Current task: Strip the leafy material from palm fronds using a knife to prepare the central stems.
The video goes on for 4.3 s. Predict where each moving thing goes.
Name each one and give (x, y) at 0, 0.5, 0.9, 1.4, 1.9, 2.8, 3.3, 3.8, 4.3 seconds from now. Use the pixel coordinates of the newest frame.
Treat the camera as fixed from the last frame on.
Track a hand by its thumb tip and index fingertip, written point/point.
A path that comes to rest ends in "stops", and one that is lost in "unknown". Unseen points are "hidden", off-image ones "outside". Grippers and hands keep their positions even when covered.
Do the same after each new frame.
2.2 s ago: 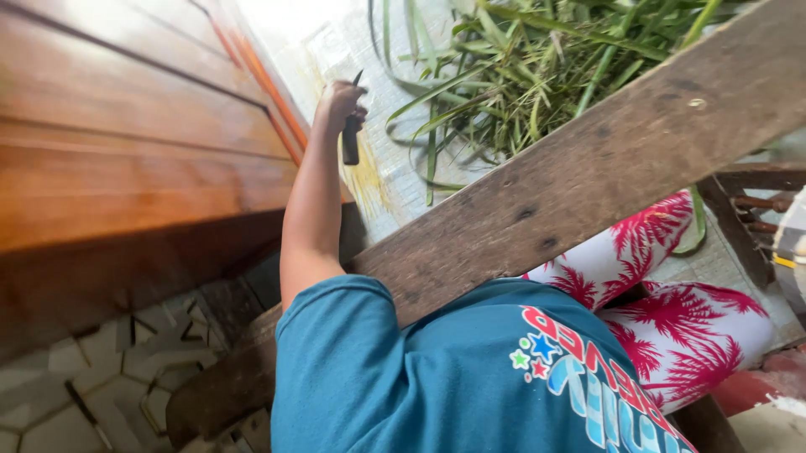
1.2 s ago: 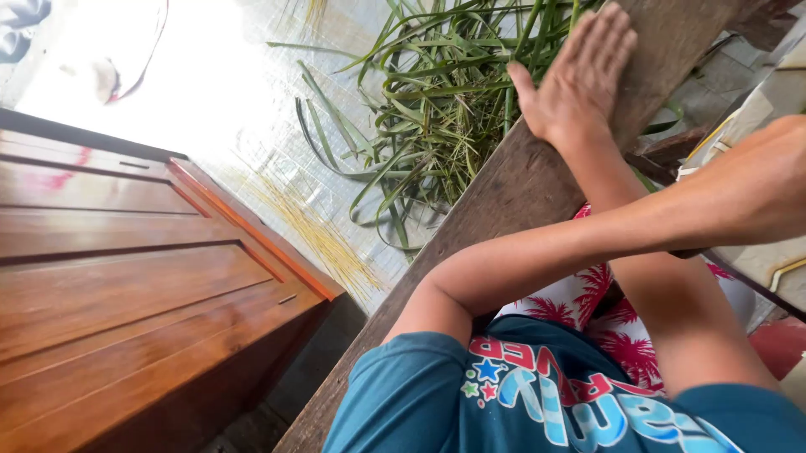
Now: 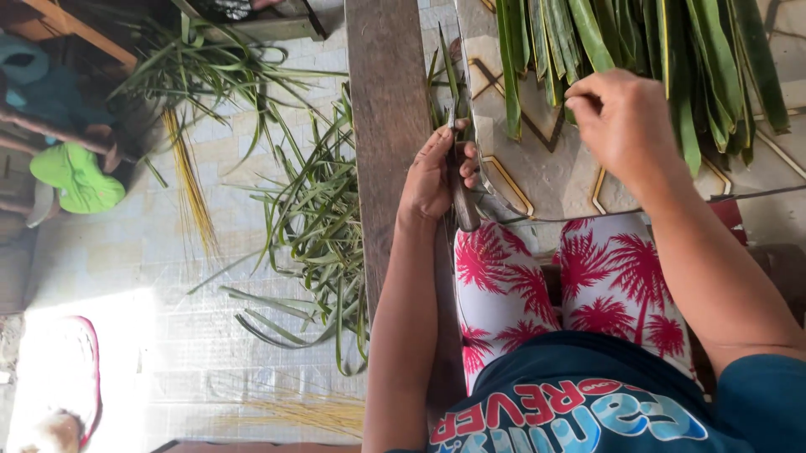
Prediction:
small knife with wooden handle: (457, 170) (451, 171) (452, 171) (457, 171) (459, 170) (486, 180) (484, 183) (457, 175) (410, 174)
palm leaflet with thin central stem: (510, 63) (510, 63) (517, 69) (511, 73) (522, 85) (496, 84) (478, 82) (401, 96) (361, 133)
left hand: (452, 133)/(465, 126) (446, 134)/(463, 138) (445, 133)/(462, 135) (455, 135)/(471, 131) (460, 138)/(477, 128) (494, 147)/(504, 130) (493, 149)/(501, 133) (464, 142)/(469, 135) (410, 141)/(417, 141)
right hand: (572, 99)/(569, 93) (500, 125)/(532, 109) (541, 110)/(534, 99) (548, 85)/(520, 108) (549, 111)/(531, 116) (530, 118)/(538, 144) (526, 131)/(530, 145) (507, 169)/(510, 168) (520, 188)/(522, 193)

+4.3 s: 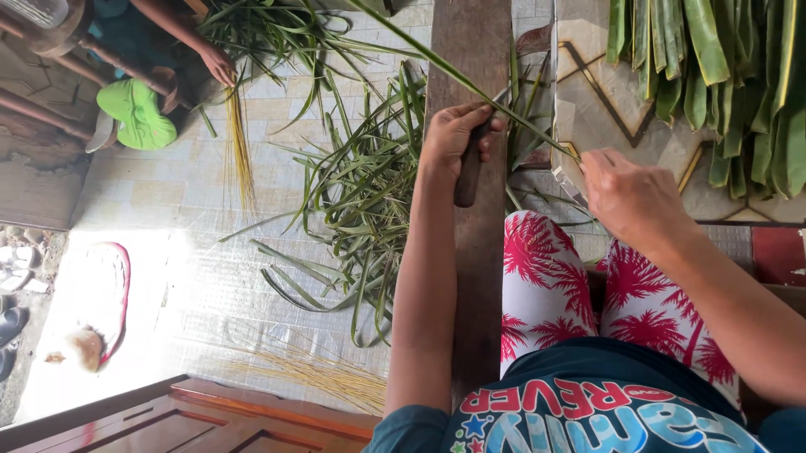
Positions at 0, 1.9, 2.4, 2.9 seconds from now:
small knife with wooden handle: (479, 143) (355, 164) (330, 163) (592, 111)
palm leaflet with thin central stem: (460, 78) hidden hidden (572, 41)
left hand: (487, 108)/(493, 110) (340, 132)/(344, 133) (305, 143)/(306, 139) (601, 129)/(595, 57)

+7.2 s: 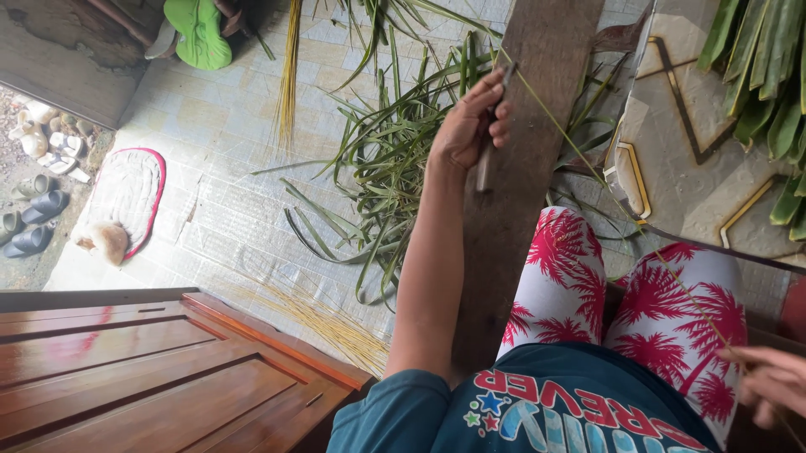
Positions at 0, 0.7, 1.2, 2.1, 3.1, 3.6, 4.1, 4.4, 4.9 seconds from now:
small knife with wooden handle: (491, 130) (503, 133) (505, 134) (498, 137) (408, 127) (511, 138) (474, 124) (513, 139) (530, 143)
palm leaflet with thin central stem: (611, 195) (559, 95) (531, 72) (511, 73) (532, 121) (562, 114) (595, 94) (575, 93) (569, 100)
left hand: (499, 91)/(508, 68) (520, 98)/(535, 74) (524, 99)/(541, 80) (517, 106)/(526, 96) (403, 91)/(411, 77) (536, 109)/(557, 87) (481, 80)/(493, 50) (536, 111)/(561, 85) (552, 116)/(570, 101)
right hand: (749, 379)/(724, 350) (587, 132)/(577, 138) (550, 87)/(550, 98) (541, 103)/(543, 115) (570, 152)/(570, 153) (563, 116)/(566, 123) (597, 94)/(593, 99) (574, 112)/(578, 120) (583, 115)/(579, 119)

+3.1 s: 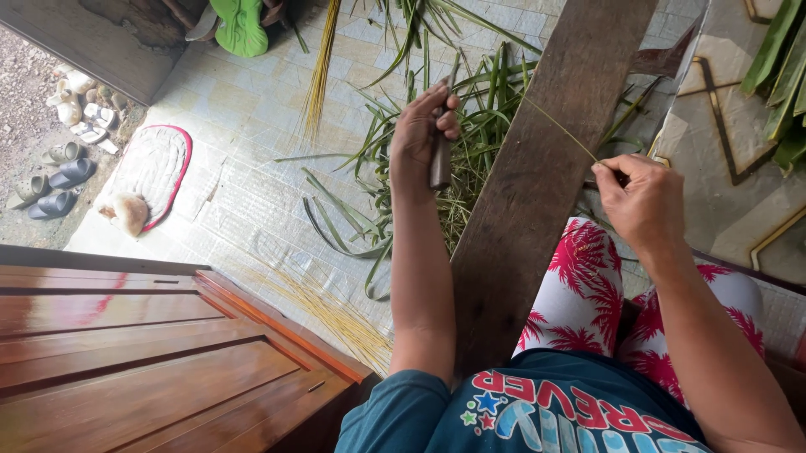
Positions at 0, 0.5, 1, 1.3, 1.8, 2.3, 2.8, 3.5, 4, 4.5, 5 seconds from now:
small knife with wooden handle: (443, 128) (550, 146) (512, 130) (551, 147) (566, 153) (574, 156) (541, 150) (512, 140) (532, 148) (534, 147) (544, 151)
palm leaflet with thin central stem: (567, 133) (600, 128) (636, 111) (617, 108) (610, 115) (611, 119) (605, 136) (591, 154) (611, 129) (602, 132) (607, 118)
left hand: (444, 93)/(451, 80) (578, 120)/(600, 101) (525, 87)/(539, 60) (577, 121)/(603, 99) (592, 128)/(611, 116) (602, 133)/(614, 126) (569, 118)/(578, 110) (531, 101)/(540, 94) (563, 113)/(576, 98) (557, 109)/(567, 92) (575, 112)/(587, 99)
right hand: (601, 166)/(601, 168) (601, 131)/(602, 137) (638, 111)/(633, 116) (614, 126)/(617, 135) (622, 130)/(618, 134) (619, 132)/(617, 140) (613, 150)/(609, 159) (601, 170)/(599, 181) (616, 141)/(611, 154) (615, 144)/(605, 152) (615, 131)/(609, 137)

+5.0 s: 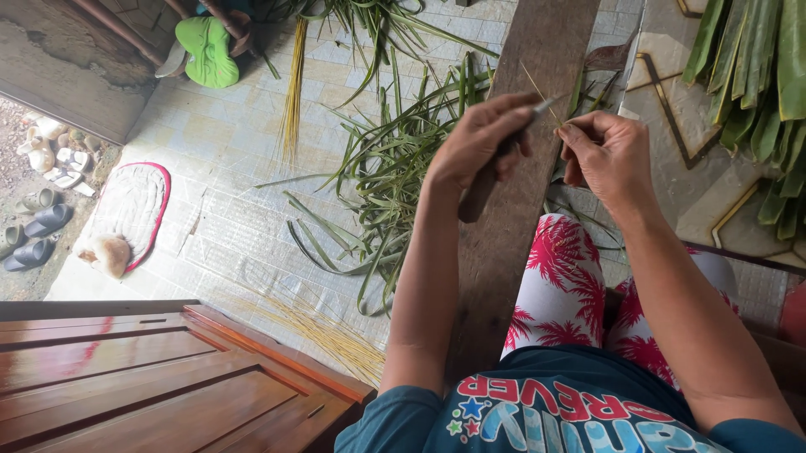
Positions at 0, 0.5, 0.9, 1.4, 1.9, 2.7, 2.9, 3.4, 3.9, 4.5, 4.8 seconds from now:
small knife with wooden handle: (501, 154) (472, 136) (528, 155) (527, 148) (516, 148) (445, 130) (435, 135) (510, 147) (511, 149) (480, 142) (480, 142)
palm leaflet with thin central stem: (554, 117) (561, 159) (559, 99) (557, 99) (544, 102) (529, 142) (533, 132) (541, 107) (539, 112) (538, 137) (536, 141)
left hand: (523, 115)/(535, 101) (479, 99)/(489, 87) (551, 122)/(563, 109) (549, 120)/(560, 108) (537, 118)/(546, 113) (447, 96)/(456, 87) (430, 95)/(435, 78) (531, 117)/(541, 112) (533, 119)/(533, 117) (500, 109)/(502, 109) (500, 108)/(501, 110)
right hand: (563, 129)/(559, 135) (566, 171)/(561, 178) (574, 119)/(569, 125) (575, 112)/(573, 120) (560, 123)/(562, 132) (553, 162)/(554, 166) (552, 152)/(551, 156) (547, 116)/(551, 127) (547, 125)/(554, 135) (559, 160)/(551, 166) (558, 168)/(552, 173)

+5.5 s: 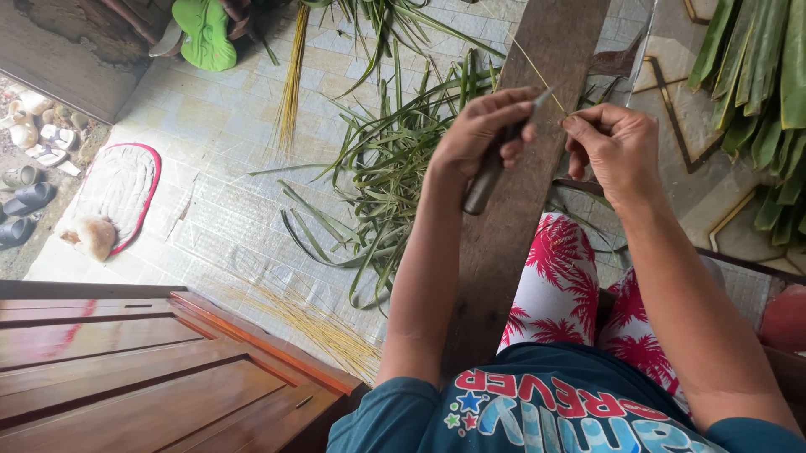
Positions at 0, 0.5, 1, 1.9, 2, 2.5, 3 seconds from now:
small knife with wooden handle: (501, 147) (516, 148) (473, 141) (521, 150) (512, 148) (495, 142) (432, 130)
palm leaflet with thin central stem: (557, 103) (550, 101) (550, 140) (564, 117) (565, 125) (564, 139) (573, 163)
left hand: (527, 112)/(540, 102) (540, 115)/(548, 105) (488, 101)/(496, 88) (549, 120)/(554, 116) (539, 115)/(543, 111) (518, 106)/(520, 103) (431, 84)/(439, 74)
right hand: (564, 120)/(562, 128) (570, 126)/(565, 132) (569, 164)/(569, 176) (579, 139)/(581, 150) (581, 145)/(585, 157) (587, 168)/(577, 174) (598, 186)/(588, 193)

